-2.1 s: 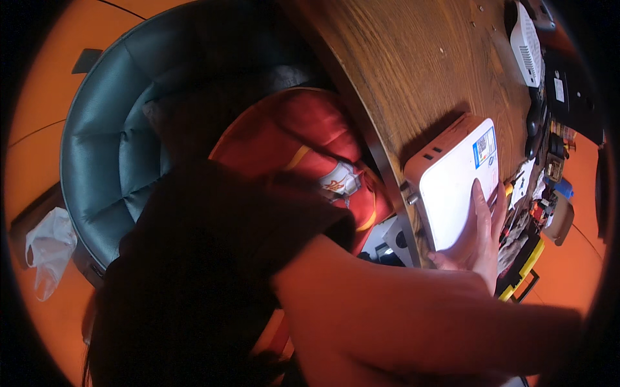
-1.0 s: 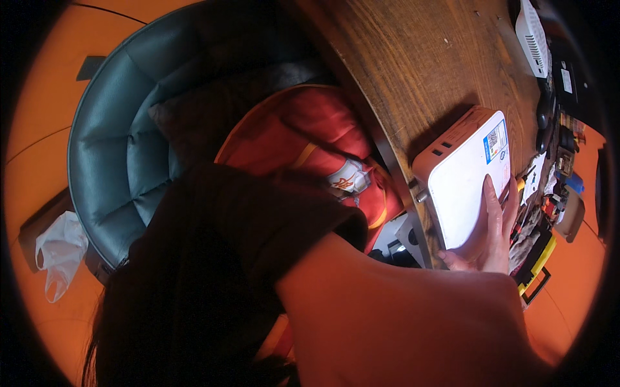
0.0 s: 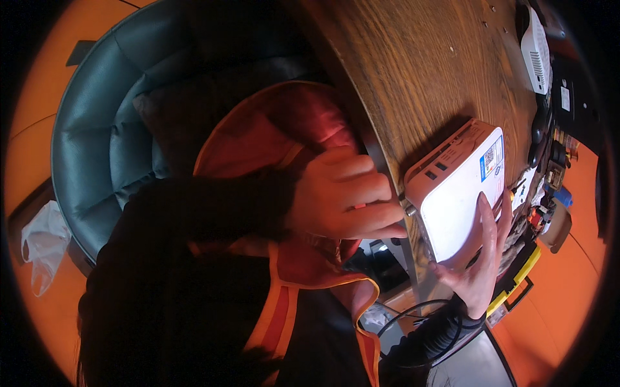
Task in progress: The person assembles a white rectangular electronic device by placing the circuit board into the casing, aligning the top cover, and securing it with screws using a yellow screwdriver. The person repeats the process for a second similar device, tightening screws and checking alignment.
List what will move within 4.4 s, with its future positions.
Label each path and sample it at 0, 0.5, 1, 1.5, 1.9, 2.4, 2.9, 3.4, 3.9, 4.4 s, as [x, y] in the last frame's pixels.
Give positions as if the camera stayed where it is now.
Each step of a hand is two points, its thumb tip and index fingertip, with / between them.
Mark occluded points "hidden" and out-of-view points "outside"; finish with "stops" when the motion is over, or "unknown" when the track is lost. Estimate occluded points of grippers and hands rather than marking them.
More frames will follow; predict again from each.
white top cover with blue sticker: [460, 192] [470, 194] [477, 197] [474, 189] [507, 192] [475, 187] [466, 180] [465, 184] [465, 184] [449, 174]
left hand: [393, 230]/[394, 212] [403, 205]/[399, 189] [405, 197]/[402, 185] [407, 195]/[399, 184] [405, 196]/[398, 188] [408, 194]/[396, 190] [408, 196]/[395, 189] [407, 195]/[393, 190] [397, 204]/[389, 174] [389, 198]/[430, 191]
right hand: [425, 272]/[481, 198] [421, 268]/[488, 200] [427, 267]/[500, 205] [426, 262]/[495, 199] [441, 277]/[520, 209] [431, 271]/[494, 197] [421, 260]/[482, 188] [451, 269]/[532, 187] [506, 277]/[544, 179] [441, 219]/[493, 179]

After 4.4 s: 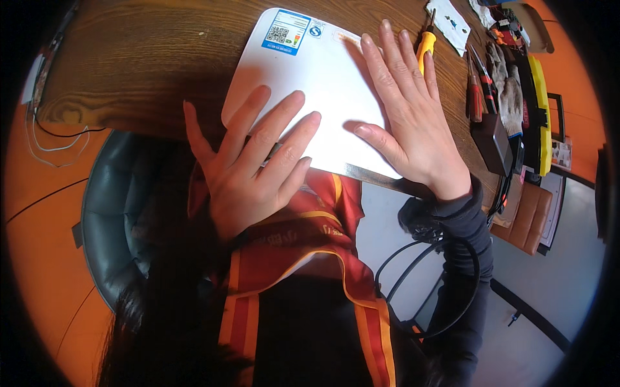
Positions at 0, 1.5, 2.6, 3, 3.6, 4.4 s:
white top cover with blue sticker: [315, 92] [338, 132] [312, 155] hidden hidden [235, 63]
white vented device base with circuit board: hidden hidden [332, 100] [313, 142] [311, 104] [308, 72]
yellow screwdriver: [427, 41] [427, 41] [427, 41] [427, 41] [427, 41] outside
left hand: [299, 158]/[313, 122] [249, 206]/[238, 156] [222, 158]/[189, 110] [258, 194]/[240, 183] [246, 170]/[244, 142] outside
right hand: [351, 131]/[364, 46] [379, 170]/[404, 100] [382, 160]/[420, 119] [371, 180]/[387, 152] [397, 158]/[400, 122] [469, 18]/[480, 2]

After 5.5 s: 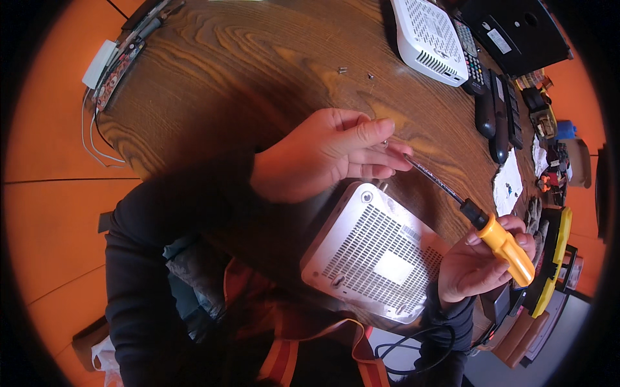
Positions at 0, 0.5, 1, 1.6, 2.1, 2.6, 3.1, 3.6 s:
yellow screwdriver: [491, 230] [484, 228] [479, 225] [492, 218] [491, 219] [484, 219] [529, 242] [469, 214]
small metal screw: [386, 143] [388, 150] [395, 146] [404, 141] [400, 143] [402, 145] [422, 199] [381, 196]
left hand: [383, 123]/[394, 142] [390, 127]/[400, 152] [389, 138]/[389, 147] [387, 132]/[400, 135] [384, 138]/[396, 138] [385, 147]/[396, 141] [350, 198]/[330, 185] [346, 218]/[330, 199]
right hand: [507, 263]/[522, 231] [500, 260]/[517, 227] [491, 263]/[513, 230] [508, 254]/[522, 223] [506, 254]/[518, 222] [494, 251]/[510, 220] [563, 275]/[588, 208] [490, 216]/[544, 190]

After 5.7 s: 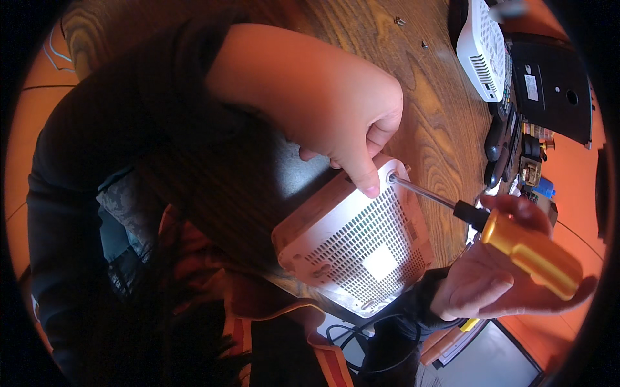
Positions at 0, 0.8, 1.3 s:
yellow screwdriver: [502, 231] [500, 234] [490, 243]
right hand: [491, 275]/[575, 219] [481, 263]/[540, 203] [476, 271]/[524, 208]

